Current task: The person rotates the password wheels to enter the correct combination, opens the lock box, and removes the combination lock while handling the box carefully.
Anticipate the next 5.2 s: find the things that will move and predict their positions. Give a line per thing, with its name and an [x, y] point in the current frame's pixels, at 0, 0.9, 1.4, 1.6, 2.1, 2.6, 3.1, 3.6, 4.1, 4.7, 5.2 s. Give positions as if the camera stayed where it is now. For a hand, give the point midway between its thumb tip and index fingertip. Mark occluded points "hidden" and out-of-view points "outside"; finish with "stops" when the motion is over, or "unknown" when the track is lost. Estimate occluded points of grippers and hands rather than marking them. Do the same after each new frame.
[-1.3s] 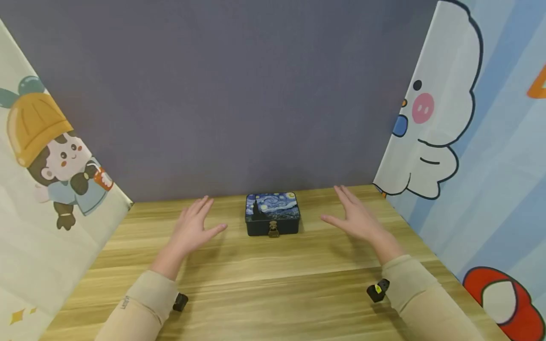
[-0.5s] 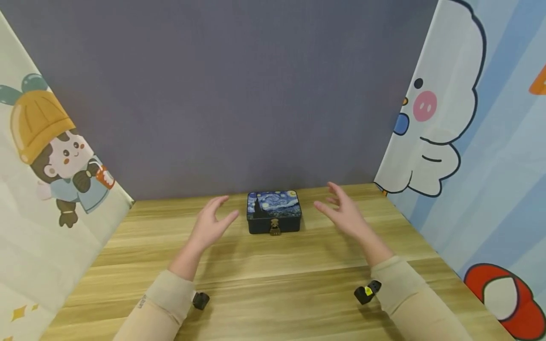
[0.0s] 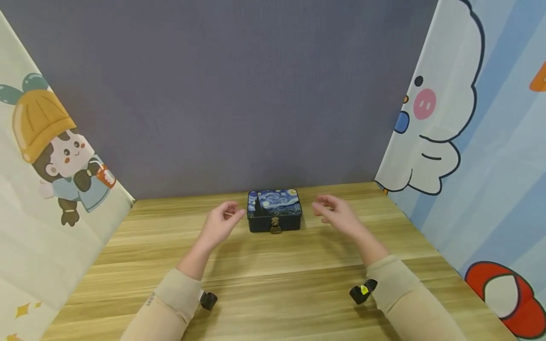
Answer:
left hand: [243, 208] [257, 230] [261, 237] [263, 239] [266, 238] [268, 237] [270, 240] stops
right hand: [317, 202] [299, 228] [293, 234] [291, 235] [284, 237] [282, 238] [282, 240] [280, 241] [281, 243] [281, 242] [285, 237]

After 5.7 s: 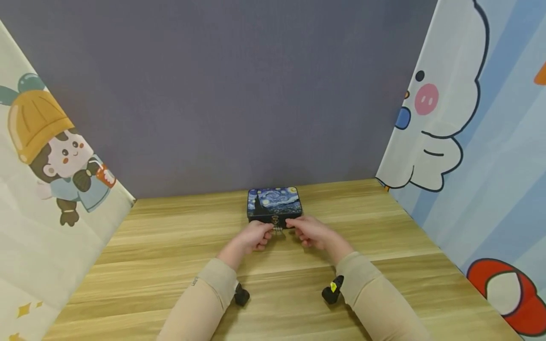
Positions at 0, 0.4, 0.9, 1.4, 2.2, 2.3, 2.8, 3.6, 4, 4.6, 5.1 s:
right hand: [288, 225] [286, 226] [283, 227] [280, 231] [279, 232] [279, 232] [280, 233] [281, 230] [284, 230] [281, 231] [281, 232]

